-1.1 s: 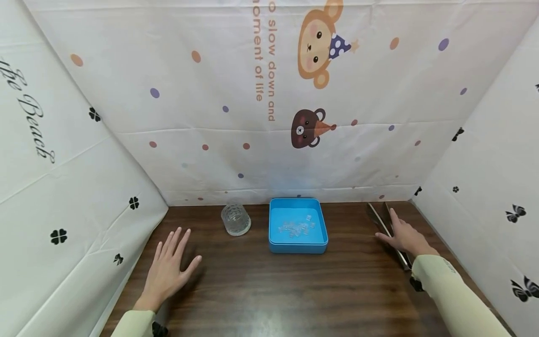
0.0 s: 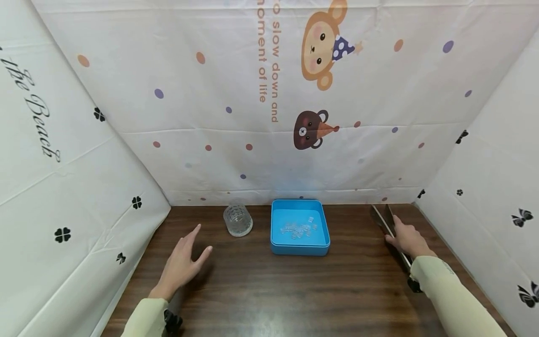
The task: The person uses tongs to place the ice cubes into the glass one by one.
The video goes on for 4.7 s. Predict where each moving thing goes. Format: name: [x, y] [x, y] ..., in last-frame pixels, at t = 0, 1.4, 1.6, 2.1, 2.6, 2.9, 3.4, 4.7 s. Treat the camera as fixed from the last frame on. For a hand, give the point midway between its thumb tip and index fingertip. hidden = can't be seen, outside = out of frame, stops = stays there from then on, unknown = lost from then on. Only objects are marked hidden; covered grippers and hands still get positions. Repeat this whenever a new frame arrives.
clear textured glass: [237, 220] [238, 220] [237, 219] [238, 219] [238, 220] [239, 221] [238, 226] [240, 232]
metal tongs: [388, 227] [390, 222] [391, 222] [393, 222] [394, 218] [392, 214] [374, 204] [329, 201]
left hand: [205, 238] [232, 214] [234, 215] [237, 215] [237, 217] [237, 219] [237, 225] [238, 229]
right hand: [397, 229] [402, 229] [403, 228] [405, 228] [406, 226] [401, 219] [382, 208] [336, 203]

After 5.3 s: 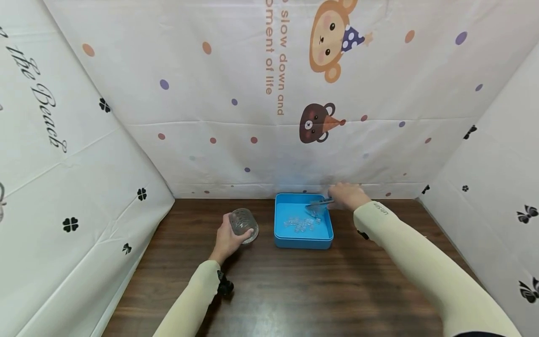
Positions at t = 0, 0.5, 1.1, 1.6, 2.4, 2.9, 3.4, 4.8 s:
clear textured glass: [243, 226] [243, 225] [244, 226] [246, 233] [257, 251] [266, 256] [277, 262] [295, 263]
metal tongs: [324, 203] [324, 205] [324, 206] [326, 204] [330, 200] [331, 199] [332, 198] [325, 230]
left hand: [243, 223] [243, 223] [243, 224] [246, 232] [259, 247] [267, 254] [281, 260] [299, 260]
right hand: [334, 206] [334, 212] [334, 211] [335, 208] [338, 201] [342, 204] [344, 203] [343, 238]

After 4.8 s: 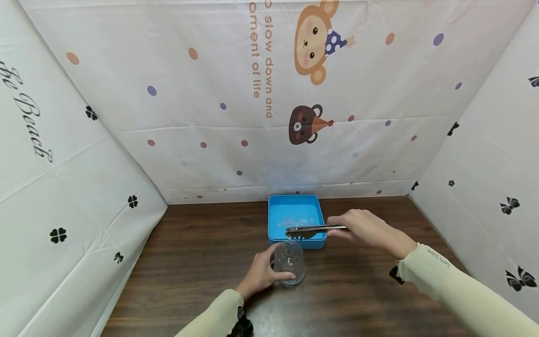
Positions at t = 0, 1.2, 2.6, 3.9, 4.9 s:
metal tongs: [317, 229] [318, 233] [311, 205] [305, 205] [304, 207]
small clear ice cube: [291, 238] [287, 261] stops
right hand: [335, 237] [332, 242] [320, 207] [314, 207] [312, 209]

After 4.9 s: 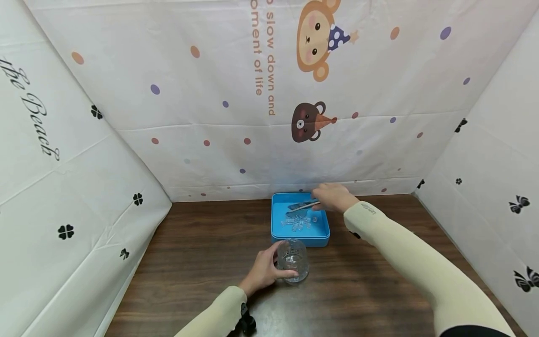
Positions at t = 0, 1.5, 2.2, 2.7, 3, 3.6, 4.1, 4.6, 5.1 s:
metal tongs: [307, 205] [305, 206] [308, 204] [311, 202] [314, 202] [322, 204] [325, 204] [325, 204] [322, 216]
right hand: [315, 207] [314, 209] [317, 206] [323, 205] [323, 203] [335, 208] [341, 211] [342, 212] [340, 224]

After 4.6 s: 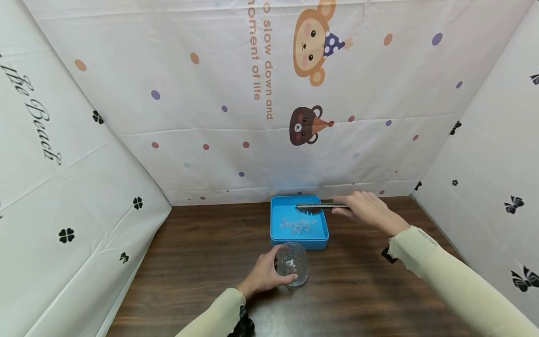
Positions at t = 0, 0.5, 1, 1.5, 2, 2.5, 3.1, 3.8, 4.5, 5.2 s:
metal tongs: [323, 206] [320, 217] [317, 229] [316, 232] [316, 233] [318, 233] [313, 225] [304, 209] [301, 205] [298, 208]
small clear ice cube: hidden hidden [293, 236] [292, 238] [293, 238] [292, 261] stops
right hand: [340, 214] [338, 225] [336, 236] [331, 239] [332, 241] [331, 239] [325, 229] [313, 211] [309, 205] [306, 209]

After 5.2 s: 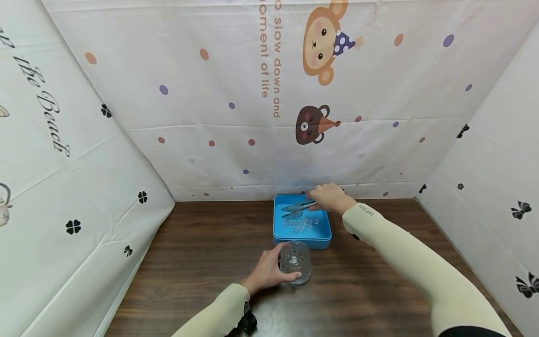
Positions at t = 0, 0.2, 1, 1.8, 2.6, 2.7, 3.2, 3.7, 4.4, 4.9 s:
metal tongs: [302, 207] [301, 207] [301, 210] [301, 209] [306, 206] [307, 205] [315, 206] [320, 208] [323, 221] [324, 231]
right hand: [310, 208] [310, 209] [310, 209] [311, 211] [316, 209] [317, 209] [326, 210] [334, 217] [341, 230] [341, 241]

